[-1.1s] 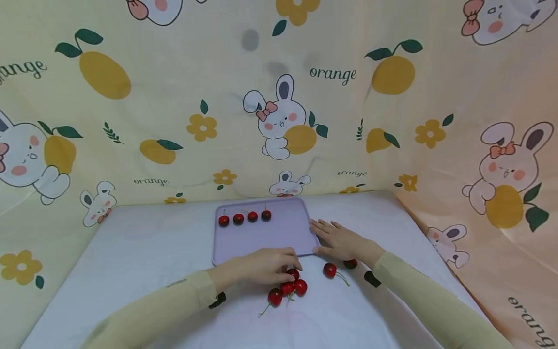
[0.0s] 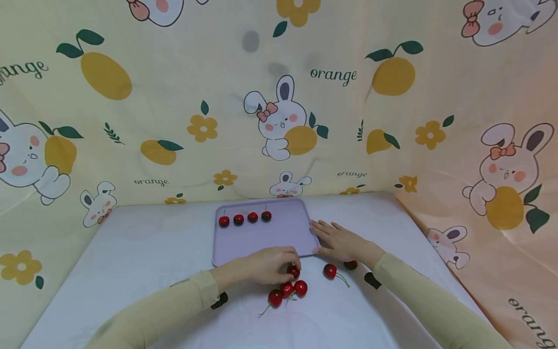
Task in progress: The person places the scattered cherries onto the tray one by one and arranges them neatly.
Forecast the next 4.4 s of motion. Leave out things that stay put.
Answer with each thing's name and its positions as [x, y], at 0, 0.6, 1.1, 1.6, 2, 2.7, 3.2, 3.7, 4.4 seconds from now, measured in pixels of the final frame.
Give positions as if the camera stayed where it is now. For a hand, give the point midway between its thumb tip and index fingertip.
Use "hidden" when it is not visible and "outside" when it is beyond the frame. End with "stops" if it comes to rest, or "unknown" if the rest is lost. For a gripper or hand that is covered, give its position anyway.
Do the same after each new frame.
red cherry: [293, 271] [291, 248] [286, 227] [283, 216] stops
left hand: [302, 275] [298, 251] [293, 229] [290, 218] [288, 216] [287, 216] [287, 216] [287, 215] [283, 226]

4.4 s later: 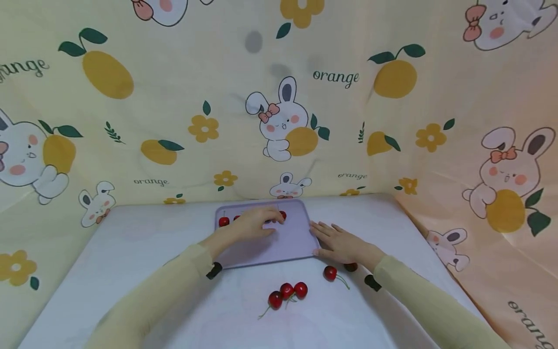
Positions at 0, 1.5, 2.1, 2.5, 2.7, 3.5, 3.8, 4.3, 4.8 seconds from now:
red cherry: [276, 300] [276, 299] [275, 303] [275, 299] [274, 292] [247, 249] [237, 240] [227, 231] [223, 238]
left hand: [284, 228] [288, 298] [286, 306] [286, 302] [283, 294] [257, 252] [250, 242] [237, 233] [231, 238]

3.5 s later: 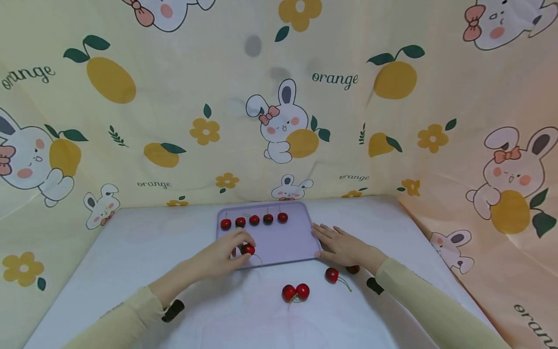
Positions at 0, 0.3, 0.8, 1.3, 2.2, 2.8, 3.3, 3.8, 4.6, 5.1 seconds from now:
red cherry: [248, 250] [238, 242] [229, 233] [225, 239] [224, 243] stops
left hand: [258, 253] [251, 244] [238, 234] [233, 240] [230, 245] [229, 244] [229, 242] [243, 241] [284, 270] [296, 288]

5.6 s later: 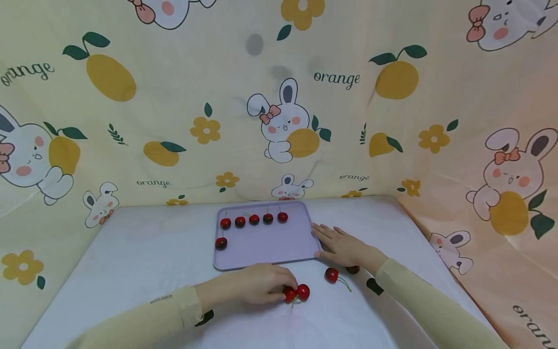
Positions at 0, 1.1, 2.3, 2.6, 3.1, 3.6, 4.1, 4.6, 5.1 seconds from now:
red cherry: [289, 294] [285, 289] [253, 239] [244, 232] [237, 230] [239, 238] stops
left hand: [297, 294] [294, 292] [262, 243] [252, 235] [244, 234] [245, 241] stops

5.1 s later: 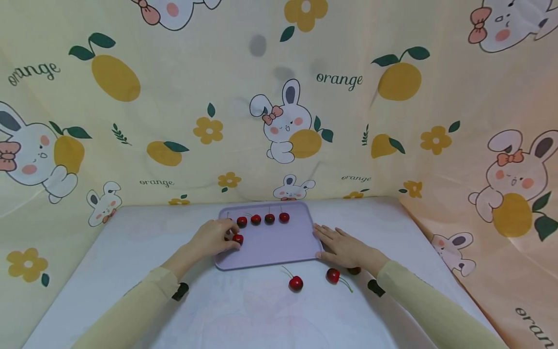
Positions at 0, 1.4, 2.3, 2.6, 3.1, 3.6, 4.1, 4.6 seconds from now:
red cherry: [296, 283] [296, 283] [297, 284] [298, 286] [299, 287] [298, 286] [295, 276] [282, 259]
left hand: [244, 240] [286, 260] [308, 284] [308, 286] [306, 288] [306, 288] [303, 280] [290, 264]

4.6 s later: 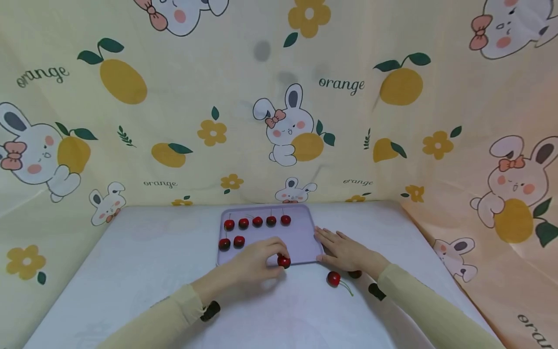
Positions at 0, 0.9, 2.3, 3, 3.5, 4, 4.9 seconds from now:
red cherry: [283, 261] [262, 240] [255, 237] stops
left hand: [291, 266] [269, 244] [261, 239] [262, 235] [283, 242] [306, 260] [329, 274]

